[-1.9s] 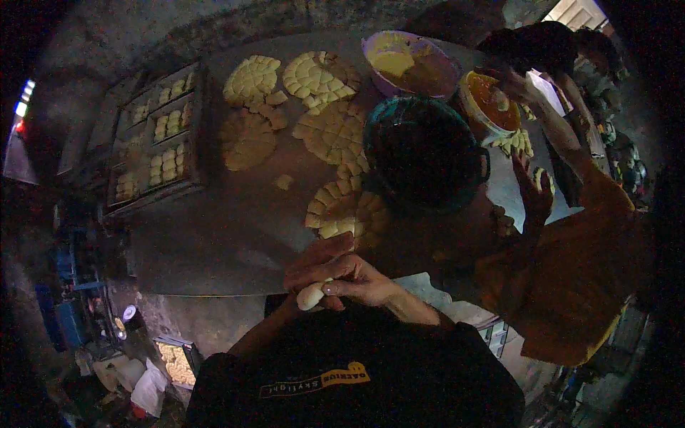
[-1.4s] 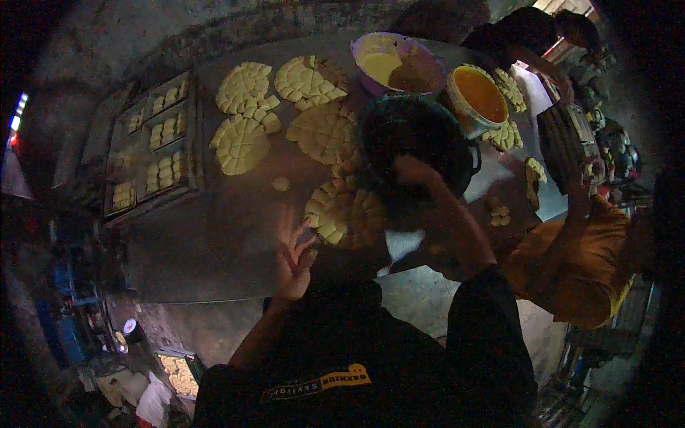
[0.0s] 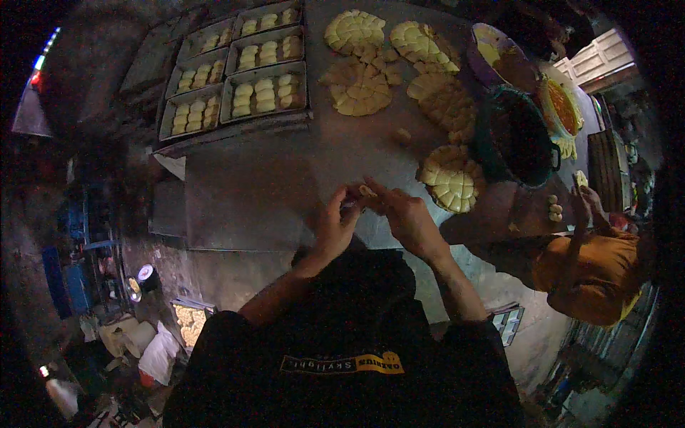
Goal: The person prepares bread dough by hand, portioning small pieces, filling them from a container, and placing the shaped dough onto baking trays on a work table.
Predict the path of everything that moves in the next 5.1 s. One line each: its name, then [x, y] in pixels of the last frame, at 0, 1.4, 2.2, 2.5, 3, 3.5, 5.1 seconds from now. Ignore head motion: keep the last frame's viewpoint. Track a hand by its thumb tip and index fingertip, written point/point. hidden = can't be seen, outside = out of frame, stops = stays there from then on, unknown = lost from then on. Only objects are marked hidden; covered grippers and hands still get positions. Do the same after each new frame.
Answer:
small dough piece: [366, 193] [407, 223] [350, 209] [353, 200] [354, 205] stops
small dough piece: [402, 136] [402, 136] [402, 136] [402, 151] [401, 188] [485, 230] hidden
left hand: [362, 203]/[359, 188] [414, 220]/[410, 205] [342, 226]/[338, 202] [365, 239]/[365, 211] [389, 192]/[388, 180] [482, 264]/[489, 228] [381, 190]/[385, 178]
right hand: [382, 209]/[371, 188] [423, 215]/[417, 202] [376, 189]/[373, 175] [397, 141]/[398, 130] [403, 196]/[408, 178] [463, 238]/[457, 235] [412, 165]/[399, 172]

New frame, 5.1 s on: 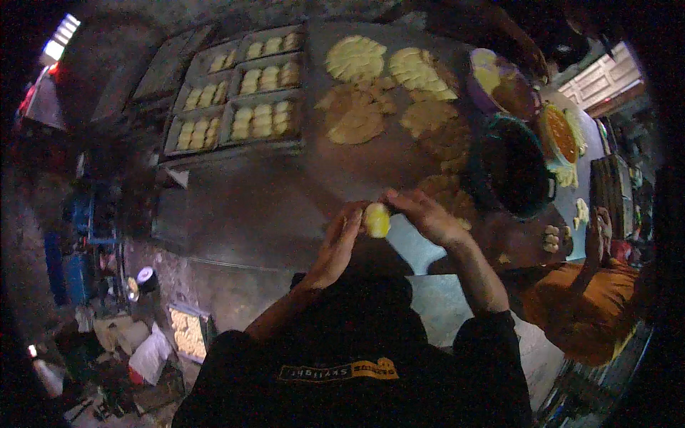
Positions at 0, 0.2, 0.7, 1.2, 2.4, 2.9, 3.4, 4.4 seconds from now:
small dough piece: hidden [334, 199] [335, 238] [378, 237] [335, 236] [337, 221] stops
left hand: [362, 219]/[367, 207] [325, 216]/[332, 206] [335, 232]/[338, 222] [372, 232]/[372, 227] [327, 239]/[321, 222] [260, 253]/[262, 239] [232, 247]/[234, 233] [439, 276]/[445, 252]
right hand: [392, 196]/[382, 202] [348, 211]/[345, 193] [355, 247]/[347, 228] [395, 239]/[389, 221] [347, 236]/[343, 231] [351, 211]/[350, 201] [388, 106]/[397, 97] [418, 266]/[424, 244]

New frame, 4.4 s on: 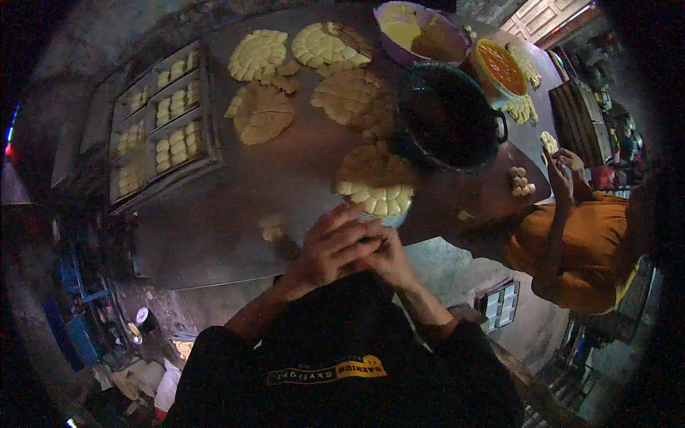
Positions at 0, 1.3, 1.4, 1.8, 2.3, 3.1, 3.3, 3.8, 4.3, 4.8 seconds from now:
small dough piece: hidden [428, 132] [427, 128] [383, 153] [278, 225] [312, 237] [316, 233] [330, 247] [299, 223] [277, 205]
left hand: [370, 260]/[369, 233] [295, 240]/[267, 213] [291, 243]/[267, 212] [287, 243]/[285, 221] [272, 238]/[273, 228] [313, 242]/[310, 229] [312, 229]/[312, 224] [336, 245]/[330, 229] [275, 241]/[276, 227] [214, 245]/[212, 229]
right hand: [352, 252]/[353, 228] [431, 129]/[432, 128] [429, 128]/[431, 126] [385, 150]/[383, 144] [284, 233]/[278, 211] [326, 237]/[321, 226] [335, 231]/[326, 217] [339, 246]/[332, 237] [301, 262]/[285, 252] [278, 207]/[275, 195]

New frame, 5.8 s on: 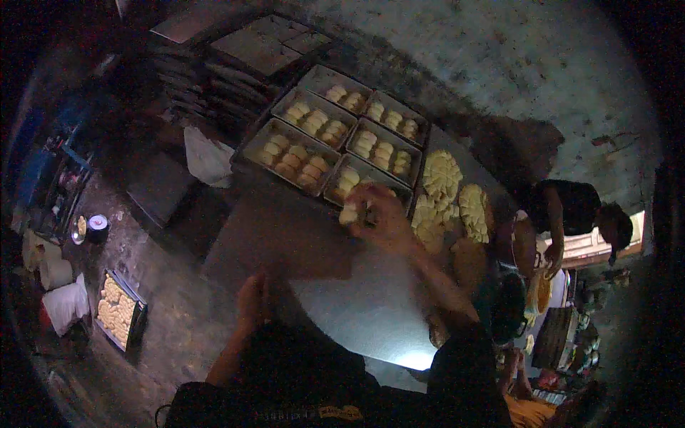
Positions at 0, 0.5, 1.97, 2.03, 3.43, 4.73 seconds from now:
small dough piece: [349, 215] [320, 84] hidden hidden hidden hidden
left hand: [261, 280]/[263, 284] [275, 289]/[270, 286] [219, 271]/[225, 279] [204, 276]/[209, 284] [135, 313]/[137, 316] [121, 241]/[122, 247]
right hand: [356, 223]/[355, 199] [319, 89]/[323, 74] [324, 353]/[328, 352] [314, 359]/[317, 358] [224, 116]/[227, 119] [308, 56]/[309, 60]

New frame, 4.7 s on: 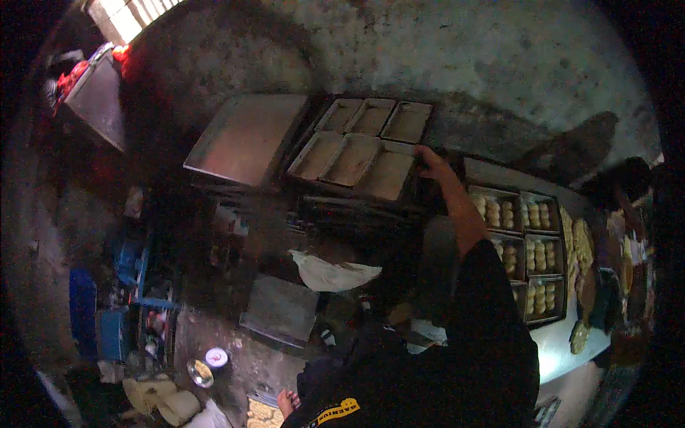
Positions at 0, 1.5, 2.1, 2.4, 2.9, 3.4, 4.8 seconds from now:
six-compartment metal baking tray: [362, 146] [530, 251] [521, 246] stops
left hand: [285, 390]/[289, 393] [280, 363]/[281, 365] [371, 385]/[374, 381] [445, 396]/[441, 393] [527, 382]/[523, 381] [553, 352]/[551, 350] [570, 353]/[569, 349]
right hand: [415, 153]/[412, 153] [533, 282]/[517, 285] [474, 421]/[466, 420] outside [517, 415]/[513, 413] [575, 336]/[574, 332] [617, 304]/[621, 297]

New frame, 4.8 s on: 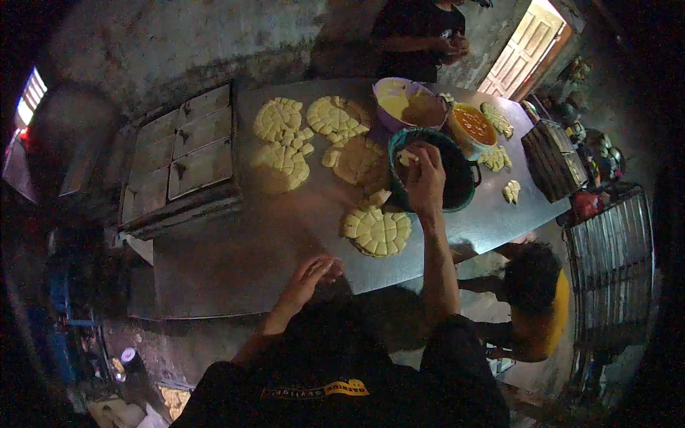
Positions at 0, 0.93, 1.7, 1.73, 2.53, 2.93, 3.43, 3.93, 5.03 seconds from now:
small dough piece: [407, 157] hidden [423, 178] [425, 181] [429, 185] [392, 198] [322, 221] [294, 248] [298, 280]
left hand: [328, 262]/[335, 258] [318, 289]/[319, 281] [358, 263]/[331, 233] [356, 261]/[328, 232] [238, 270]/[231, 255] [213, 281]/[209, 269] [256, 268]/[267, 259] [287, 266]/[288, 255] [294, 274]/[299, 274]
right hand: [414, 164]/[411, 149] [308, 299]/[304, 286] [424, 180]/[427, 174] [426, 178]/[431, 173] [419, 161]/[423, 184] [418, 163]/[424, 172] [347, 200]/[332, 204] [300, 253]/[293, 243] [305, 281]/[301, 271]

